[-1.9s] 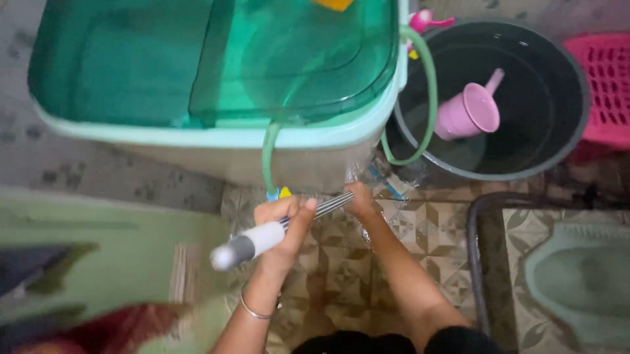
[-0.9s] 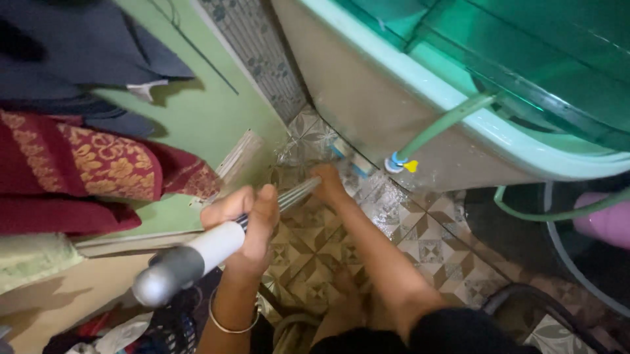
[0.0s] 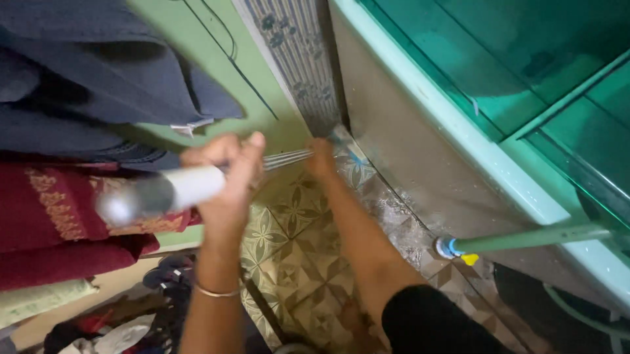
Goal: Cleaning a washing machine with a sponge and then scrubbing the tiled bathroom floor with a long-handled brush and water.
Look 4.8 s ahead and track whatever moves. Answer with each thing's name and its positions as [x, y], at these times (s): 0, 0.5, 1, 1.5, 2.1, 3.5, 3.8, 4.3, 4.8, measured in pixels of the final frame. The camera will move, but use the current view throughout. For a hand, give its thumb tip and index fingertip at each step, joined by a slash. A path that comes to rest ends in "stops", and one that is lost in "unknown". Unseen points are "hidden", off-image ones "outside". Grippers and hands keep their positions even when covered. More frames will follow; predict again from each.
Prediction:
long-handled scrub brush: [281, 160] [260, 179] outside outside outside [230, 172] [235, 243] outside outside
green bathroom door: [222, 98] [222, 98] [222, 98] [222, 98] [222, 98] [151, 68] [174, 99] [123, 196] [61, 276]
left hand: [252, 135]/[232, 176] [235, 154]/[221, 190] outside outside outside [147, 67]/[155, 67] [140, 143]/[148, 140] outside outside
right hand: [304, 154]/[309, 153] [291, 172]/[294, 159] [223, 303]/[220, 298] [234, 352]/[223, 347] outside outside [202, 58]/[222, 36] [143, 295]/[148, 267] outside

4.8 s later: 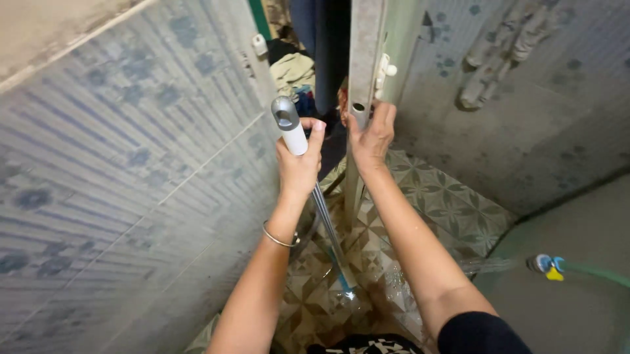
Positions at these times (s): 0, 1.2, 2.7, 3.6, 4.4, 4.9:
long-handled scrub brush: [321, 205] [314, 171] [392, 237] [399, 229] [402, 231] [361, 200]
green bathroom door: [369, 88] [336, 101] stops
left hand: [321, 123]/[321, 129] [304, 110]/[295, 135] [397, 217]/[396, 225] [424, 213]/[414, 220] [412, 221]/[402, 232] [379, 194]/[370, 208]
right hand: [349, 114]/[374, 103] [323, 209]/[317, 190] [390, 235]/[392, 233] [396, 224]/[394, 227] [398, 227]/[399, 226] [359, 193]/[358, 199]

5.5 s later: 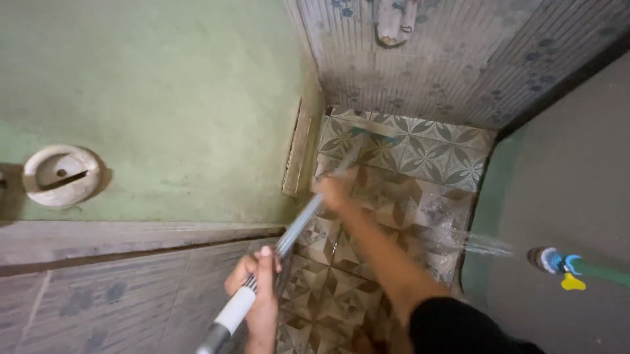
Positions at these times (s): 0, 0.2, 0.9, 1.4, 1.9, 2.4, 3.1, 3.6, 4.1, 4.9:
long-handled scrub brush: [298, 226] [298, 230] [319, 243] [382, 234] [507, 142] [496, 94] [515, 34] outside [456, 64] [433, 92]
left hand: [271, 251]/[275, 268] [276, 251]/[273, 272] [301, 280]/[301, 292] [378, 256]/[367, 275] [598, 116]/[553, 129] outside/[544, 35] outside outside outside [437, 16]/[423, 46]
right hand: [319, 190]/[320, 193] [320, 197]/[321, 198] [334, 213]/[337, 212] [390, 210]/[393, 206] [484, 140]/[490, 140] [484, 123]/[486, 127] [500, 111]/[504, 107] [514, 77]/[520, 76] [457, 109]/[461, 100] [448, 122]/[452, 119]

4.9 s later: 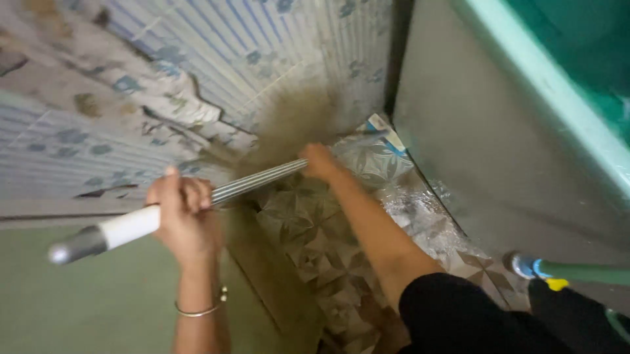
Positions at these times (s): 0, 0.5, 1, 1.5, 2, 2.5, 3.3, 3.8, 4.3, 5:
long-handled scrub brush: [251, 182] [212, 219] [303, 185] [296, 183] [267, 167] [237, 189] [172, 262] [139, 299] [181, 210] [185, 228]
left hand: [163, 173]/[169, 202] [93, 243]/[104, 268] [245, 152]/[240, 189] [237, 154]/[230, 195] [187, 132]/[185, 172] [119, 161]/[131, 198] outside/[10, 341] outside [22, 244]/[41, 273] outside/[17, 334]
right hand: [302, 173]/[304, 168] [270, 199]/[269, 194] [348, 188]/[355, 176] [331, 180]/[338, 177] [319, 169]/[322, 160] [294, 182]/[291, 174] [247, 218]/[247, 214] [213, 242]/[217, 236] [242, 187]/[248, 182] [255, 188]/[255, 181]

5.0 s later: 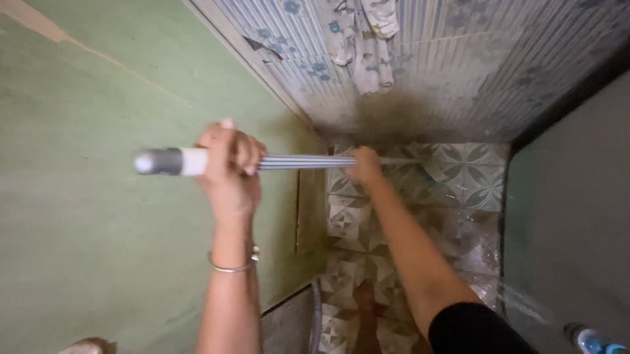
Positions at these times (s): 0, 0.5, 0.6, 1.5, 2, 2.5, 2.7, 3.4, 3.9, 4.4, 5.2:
long-handled scrub brush: [300, 162] [343, 150] [310, 144] [320, 141] [219, 201] [244, 222] [246, 217] [277, 226] [290, 226] [421, 181] [469, 113]
left hand: [229, 125]/[227, 155] [287, 116]/[270, 140] [239, 107]/[227, 127] [260, 102]/[246, 114] [52, 198]/[63, 217] [61, 238]/[102, 263] [144, 229]/[151, 265] [202, 232]/[206, 264] [219, 252]/[212, 296] [445, 171]/[412, 178] [526, 3]/[484, 31]
right hand: [348, 167]/[351, 161] [379, 156]/[384, 147] [356, 155]/[363, 143] [361, 157]/[368, 144] [279, 185]/[279, 185] [293, 208]/[296, 206] [288, 197]/[291, 192] [312, 210]/[315, 204] [318, 202]/[322, 198] [443, 181]/[453, 181] [473, 158]/[477, 162]

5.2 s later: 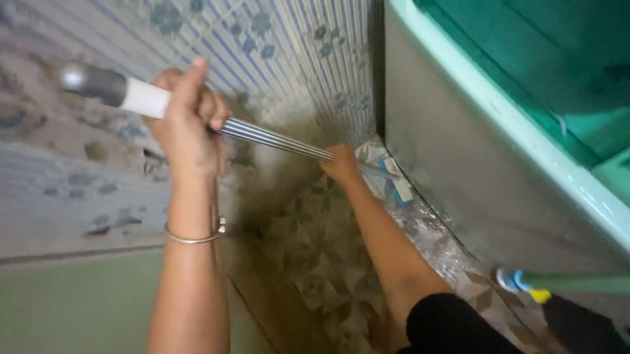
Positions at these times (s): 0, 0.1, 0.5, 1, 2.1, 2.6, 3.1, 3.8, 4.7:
long-handled scrub brush: [271, 139] [263, 125] [272, 86] [227, 145] [128, 353] [148, 326] outside outside outside
left hand: [196, 65]/[179, 103] [194, 47]/[177, 85] outside/[193, 13] [143, 67]/[127, 102] outside outside outside outside outside
right hand: [319, 157]/[324, 158] [313, 146]/[317, 142] [317, 133]/[318, 124] [293, 163]/[296, 153] [186, 279]/[187, 272] [174, 255]/[179, 254] [172, 283]/[162, 278] [193, 296]/[186, 291] [206, 294]/[200, 287]

